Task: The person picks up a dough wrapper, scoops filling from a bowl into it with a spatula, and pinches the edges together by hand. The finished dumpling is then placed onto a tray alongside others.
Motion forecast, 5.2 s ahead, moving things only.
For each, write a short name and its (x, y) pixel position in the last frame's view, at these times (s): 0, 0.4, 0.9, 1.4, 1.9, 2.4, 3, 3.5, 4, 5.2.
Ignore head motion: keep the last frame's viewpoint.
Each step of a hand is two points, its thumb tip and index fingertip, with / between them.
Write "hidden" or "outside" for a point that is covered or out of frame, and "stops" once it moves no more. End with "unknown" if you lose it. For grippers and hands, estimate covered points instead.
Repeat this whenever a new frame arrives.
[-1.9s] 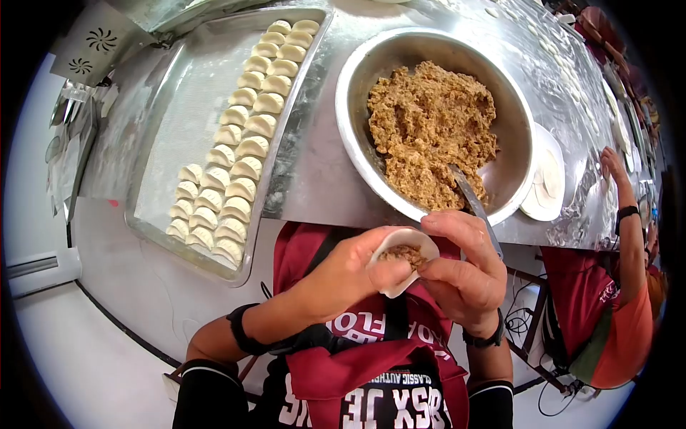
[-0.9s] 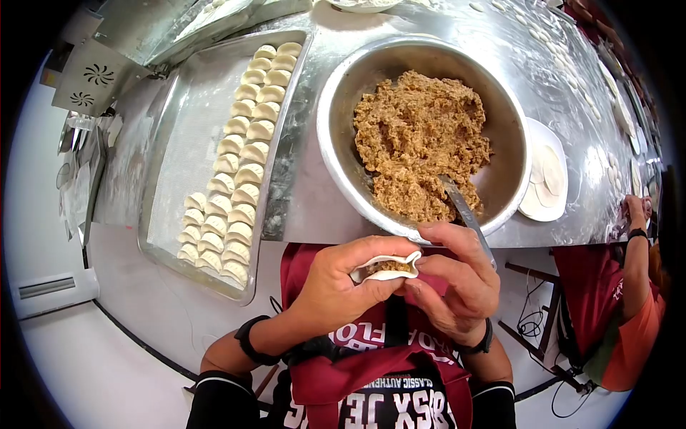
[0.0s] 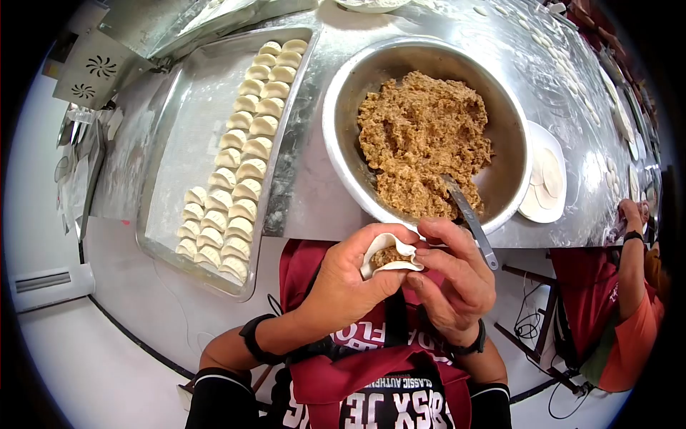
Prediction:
left hand: (405, 272)/(409, 235) (402, 268)/(405, 229) (401, 276)/(412, 240) (400, 276)/(408, 233) (398, 283)/(415, 239) (399, 276)/(414, 234) (397, 277)/(415, 228) (395, 271)/(412, 232) (398, 267)/(410, 225) (399, 262)/(406, 218)
right hand: (407, 274)/(420, 251) (409, 270)/(423, 248) (409, 272)/(425, 252) (407, 267)/(422, 254) (403, 272)/(419, 246) (402, 269)/(414, 251) (399, 281)/(409, 258) (400, 268)/(410, 249) (399, 269)/(410, 246) (399, 256)/(410, 242)

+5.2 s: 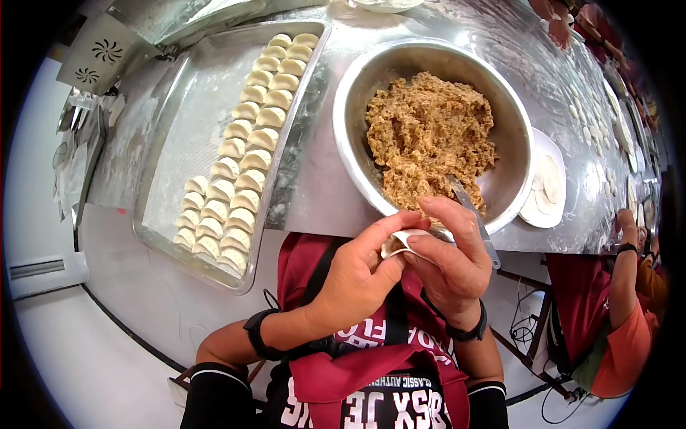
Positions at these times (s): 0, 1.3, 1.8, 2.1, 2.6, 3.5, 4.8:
filled crescent dumpling: (402, 243) (401, 255) (412, 248) (408, 249) (404, 258) (421, 256) (418, 278)
left hand: (405, 258)/(413, 214) (391, 261)/(414, 219) (412, 262)/(422, 224) (404, 262)/(421, 222) (394, 271)/(412, 218) (404, 248)/(428, 236) (396, 250)/(426, 250)
right hand: (407, 251)/(419, 237) (406, 257)/(416, 245) (411, 259)/(424, 242) (408, 256)/(418, 242) (405, 265)/(408, 247) (416, 259)/(424, 247) (410, 269)/(419, 258)

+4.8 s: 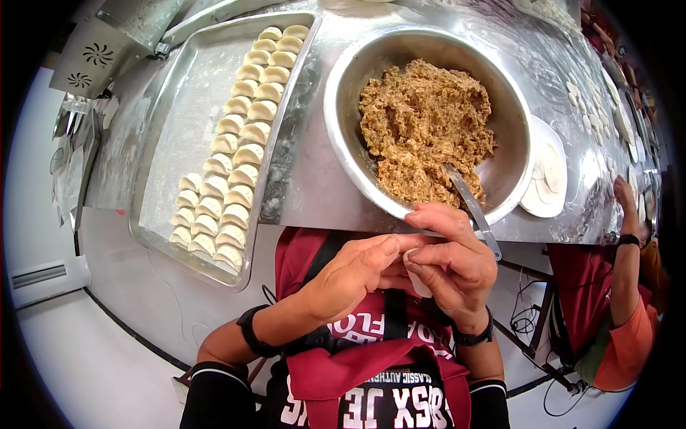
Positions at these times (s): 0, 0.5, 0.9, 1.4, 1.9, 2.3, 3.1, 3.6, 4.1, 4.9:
filled crescent dumpling: (416, 272) (417, 280) (408, 256) (411, 255) (409, 248) (402, 245) (397, 242) (395, 242) (399, 244) (411, 256)
left hand: (392, 243)/(424, 243) (390, 240)/(427, 245) (389, 233)/(424, 235) (399, 226)/(438, 225) (395, 213)/(437, 219) (388, 202)/(429, 203) (379, 202)/(417, 198) (381, 206)/(414, 198) (382, 213)/(416, 207) (397, 215)/(443, 235)
right hand: (407, 263)/(416, 251) (405, 273)/(407, 251) (405, 269)/(406, 250) (409, 264)/(413, 247) (407, 259)/(413, 245) (404, 249)/(412, 228) (395, 251)/(404, 218) (394, 251)/(405, 217) (397, 249)/(405, 223) (405, 274)/(405, 259)

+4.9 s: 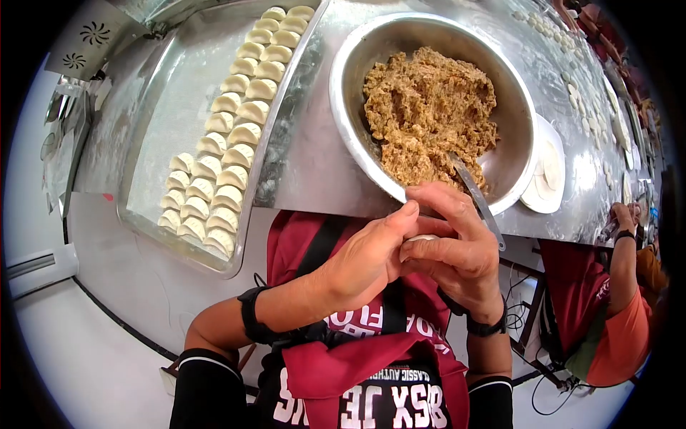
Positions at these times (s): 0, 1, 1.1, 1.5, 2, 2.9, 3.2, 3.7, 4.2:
filled crescent dumpling: (418, 242) hidden hidden hidden (417, 241) (410, 225) (411, 220) (221, 180) (176, 137)
left hand: (406, 199)/(450, 223) (421, 210)/(450, 228) (421, 212)/(449, 232) (413, 205)/(449, 229) (415, 204)/(453, 216) (395, 173)/(440, 184) (396, 172)/(442, 182) (208, 193)/(217, 156) (177, 140)/(181, 127)
right hand: (410, 261)/(412, 245) (418, 255)/(420, 241) (415, 257)/(419, 243) (411, 265)/(416, 243) (417, 261)/(420, 238) (411, 227)/(423, 197) (422, 228)/(426, 197) (383, 237)/(394, 213) (409, 235)/(407, 226)

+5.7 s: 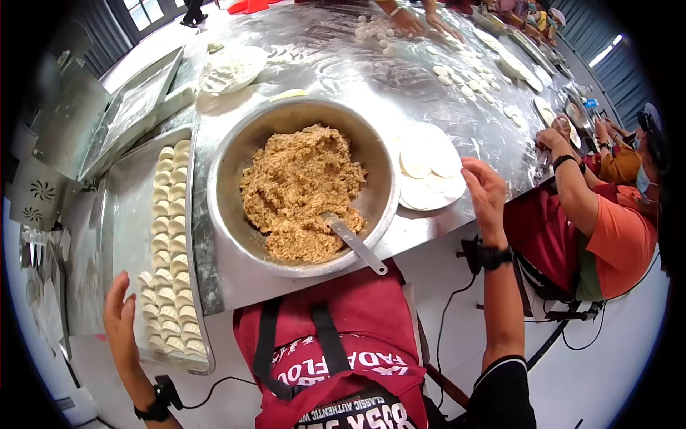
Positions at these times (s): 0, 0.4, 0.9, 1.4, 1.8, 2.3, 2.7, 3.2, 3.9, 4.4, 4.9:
round dough wrapper: (444, 160) (444, 164) (441, 163) (442, 162) (442, 162) (444, 163) (437, 157) (288, 285) (285, 299) (273, 297) (274, 297)
flat metal spatula: (356, 243) (356, 243) (356, 243) (356, 243) (356, 243) (356, 243) (356, 243) (356, 243) (347, 218) (342, 233) (349, 239)
left hand: (130, 304)/(123, 277) (237, 332)/(241, 305) (252, 318)/(256, 293) (255, 312)/(261, 290) (258, 310)/(265, 290) (263, 307)/(269, 289) (281, 296)/(299, 274) (252, 274)/(289, 262) (274, 295)/(284, 282) (253, 286)/(271, 277) (251, 286)/(268, 275)
right hand: (465, 172)/(463, 165) (443, 149)/(440, 146) (435, 149)/(436, 149) (443, 151)/(440, 144) (439, 150)/(437, 145) (442, 155)/(439, 147) (447, 153)/(442, 146) (398, 247)/(382, 233) (352, 223)/(346, 217) (343, 235)/(337, 230) (357, 234)/(346, 229)

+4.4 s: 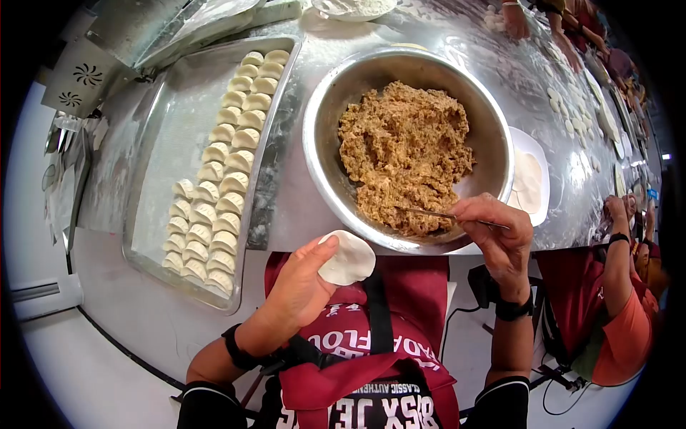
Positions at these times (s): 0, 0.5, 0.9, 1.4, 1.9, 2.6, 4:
flat metal spatula: (448, 217) (452, 226) (446, 238) (376, 281) (374, 283) (451, 231) (380, 285)
left hand: (332, 240)/(353, 236) (329, 239)/(348, 232) (326, 236)/(355, 233) (317, 235)/(352, 235) (314, 238)/(343, 231) (327, 241)/(353, 239) (322, 239)/(356, 240)
right hand: (462, 223)/(461, 217) (476, 228)/(467, 219) (490, 238)/(480, 232) (409, 319)/(407, 311) (409, 321)/(409, 316) (488, 255)/(489, 247) (425, 318)/(421, 313)

